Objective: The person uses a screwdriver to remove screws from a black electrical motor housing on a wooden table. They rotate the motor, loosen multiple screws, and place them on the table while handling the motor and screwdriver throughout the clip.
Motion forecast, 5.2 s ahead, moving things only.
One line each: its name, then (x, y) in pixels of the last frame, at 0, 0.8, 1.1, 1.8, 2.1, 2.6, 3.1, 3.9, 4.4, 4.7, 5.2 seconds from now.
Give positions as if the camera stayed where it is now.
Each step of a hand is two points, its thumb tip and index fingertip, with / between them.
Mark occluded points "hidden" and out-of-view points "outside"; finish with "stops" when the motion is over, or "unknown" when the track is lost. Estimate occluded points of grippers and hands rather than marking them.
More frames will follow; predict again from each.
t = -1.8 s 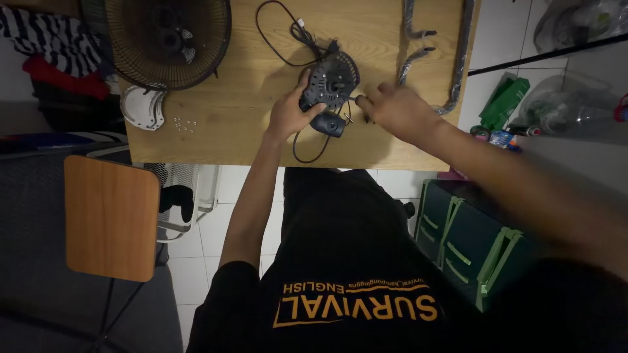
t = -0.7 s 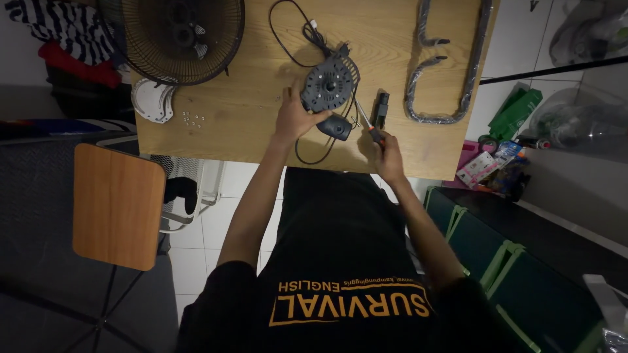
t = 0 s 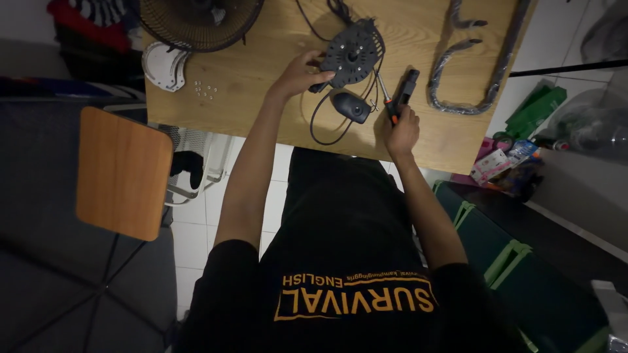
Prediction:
black fan motor housing: (351, 55) (355, 55) (365, 45) (373, 40) (360, 30) (343, 11) (346, 13) (332, 20) (312, 16) (304, 10) outside
black and orange screwdriver: (390, 106) (373, 90) (364, 82) stops
left hand: (334, 77)/(324, 52) (327, 57)/(339, 49) (331, 67)/(341, 55) (333, 50)/(342, 64) (318, 12)/(350, 20) (299, 2)/outside outside outside outside outside outside
right hand: (388, 120)/(398, 107) (357, 38)/(398, 53) (345, 33)/(393, 50) (353, 50)/(399, 41) (332, 53)/(399, 12) (308, 43)/outside (312, 54)/outside (432, 37)/outside (486, 158)/(512, 119) (469, 144)/(510, 114) (282, 69)/outside

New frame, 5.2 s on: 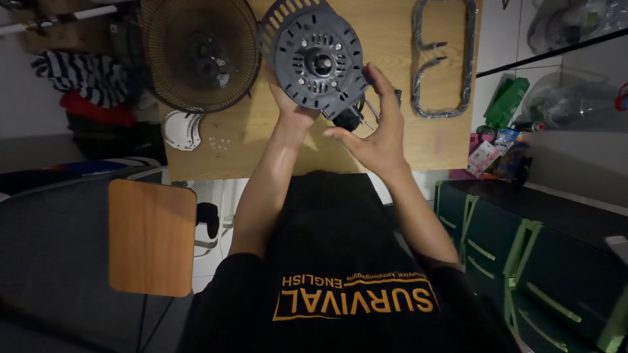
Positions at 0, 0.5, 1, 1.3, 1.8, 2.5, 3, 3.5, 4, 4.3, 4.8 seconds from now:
black fan motor housing: (314, 61) (326, 67) (342, 57) (341, 57) (342, 58) (343, 55) (349, 65) (338, 77) (344, 96) (343, 92) (334, 100)
left hand: (269, 55)/(300, 41) (276, 61)/(309, 45) (295, 62)/(340, 56) (296, 66)/(338, 58) (293, 67)/(337, 61) (291, 60)/(337, 52) (283, 61)/(317, 44) (271, 64)/(308, 46) (279, 69)/(319, 56) (285, 67)/(326, 49) (287, 63)/(336, 36)
right hand: (322, 134)/(372, 65) (327, 118)/(373, 76) (356, 95)/(395, 64) (360, 103)/(402, 85) (367, 111)/(381, 106) (375, 113)/(381, 115) (375, 136)/(380, 127) (366, 147)/(376, 136) (367, 154)/(377, 143) (368, 156)/(379, 148) (385, 169)/(393, 147)

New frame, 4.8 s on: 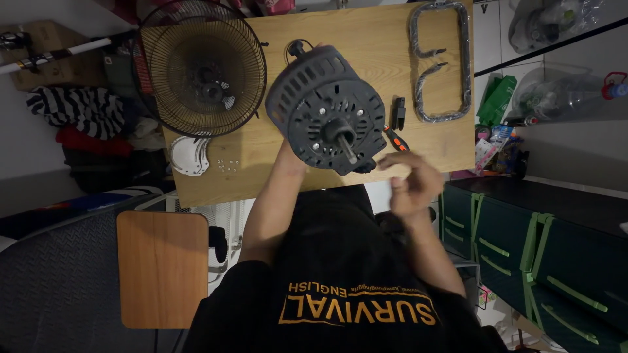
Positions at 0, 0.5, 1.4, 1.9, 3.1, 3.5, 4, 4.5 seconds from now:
black fan motor housing: (327, 112) (328, 116) (336, 118) (335, 113) (321, 91) (299, 93) (291, 107) (311, 112)
left hand: (280, 81)/(324, 51) (282, 79)/(325, 49) (281, 95)/(329, 55) (281, 94)/(320, 51) (296, 74)/(298, 65) (263, 92)/(287, 77) (262, 106)/(289, 89) (279, 103)/(309, 87)
right hand: (382, 173)/(388, 151) (384, 134)/(393, 104) (377, 130)/(390, 106) (388, 117)/(393, 110) (368, 104)/(360, 101) (386, 111)/(380, 109) (379, 96)/(380, 94) (375, 98)/(371, 92)

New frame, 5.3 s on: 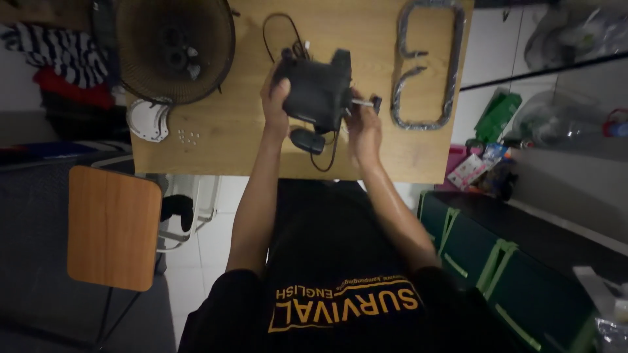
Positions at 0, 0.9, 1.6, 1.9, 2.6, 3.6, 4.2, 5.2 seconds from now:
black fan motor housing: (314, 90) (309, 90) (294, 83) (297, 85) (301, 101) (295, 112) (295, 113) (300, 110)
left hand: (286, 84)/(289, 62) (293, 90)/(272, 62) (239, 76)/(246, 52) (254, 60)/(286, 61) (237, 84)/(265, 58) (263, 78)/(292, 55) (267, 77)/(299, 64) (266, 71)/(301, 58)
right hand: (366, 104)/(352, 90) (338, 109)/(326, 100) (290, 116)/(327, 68) (283, 125)/(329, 75) (288, 139)/(339, 87) (275, 153)/(324, 88) (277, 154)/(321, 91) (292, 158)/(338, 85)

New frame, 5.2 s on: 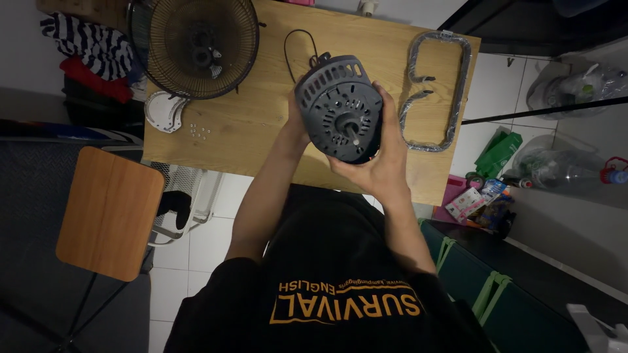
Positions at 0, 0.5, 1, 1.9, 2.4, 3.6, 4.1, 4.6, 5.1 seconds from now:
black fan motor housing: (339, 109) (334, 109) (334, 107) (354, 102) (344, 111) (332, 97) (338, 81) (345, 83) (335, 81)
black and orange screwdriver: hidden hidden hidden (372, 155) hidden (374, 149) (415, 171) (399, 153) (401, 131)
left hand: (310, 70)/(345, 63) (310, 69)/(344, 67) (305, 60)/(340, 60) (308, 69)/(339, 71) (303, 91)/(341, 84) (298, 61)/(329, 59) (302, 45)/(335, 49) (309, 48)/(341, 56) (293, 52)/(325, 45)
right hand: (326, 151)/(386, 85) (322, 150)/(379, 87) (319, 154)/(379, 82) (334, 145)/(400, 96) (326, 152)/(383, 89) (375, 164)/(383, 153) (421, 189)/(433, 171) (404, 172)/(418, 148) (405, 153)/(421, 142)

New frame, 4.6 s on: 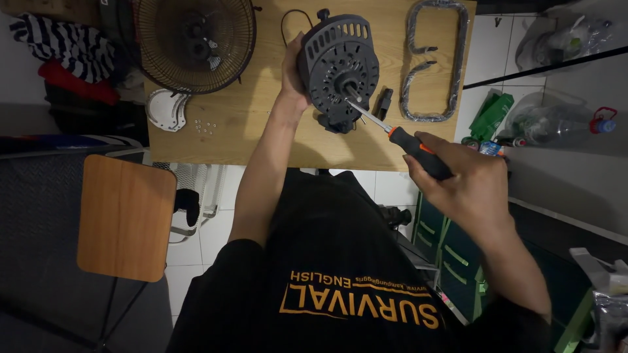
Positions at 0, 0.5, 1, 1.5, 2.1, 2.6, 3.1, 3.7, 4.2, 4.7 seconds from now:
black fan motor housing: (339, 69) (328, 68) (322, 81) (321, 75) (319, 75) (319, 72) (319, 70) (322, 69) stops
black and orange screwdriver: (402, 139) (402, 116) (387, 112) (384, 102) (378, 110) (381, 119) (387, 111) (390, 103) (395, 104) (405, 93)
left hand: (297, 35)/(331, 40) (280, 42)/(313, 30) (276, 59)/(302, 44) (275, 62)/(299, 49) (271, 55)/(301, 40) (268, 54)/(301, 45) (267, 56)/(301, 43) (277, 61)/(302, 48) (281, 59)/(307, 46) (279, 58)/(307, 46)
right hand: (409, 159)/(422, 133) (408, 139)/(425, 125) (381, 132)/(397, 111) (372, 123)/(398, 90) (385, 144)/(385, 101) (387, 145)/(404, 107) (380, 135)/(410, 97) (389, 120)/(421, 82) (387, 130)/(418, 89) (408, 122)/(445, 81)

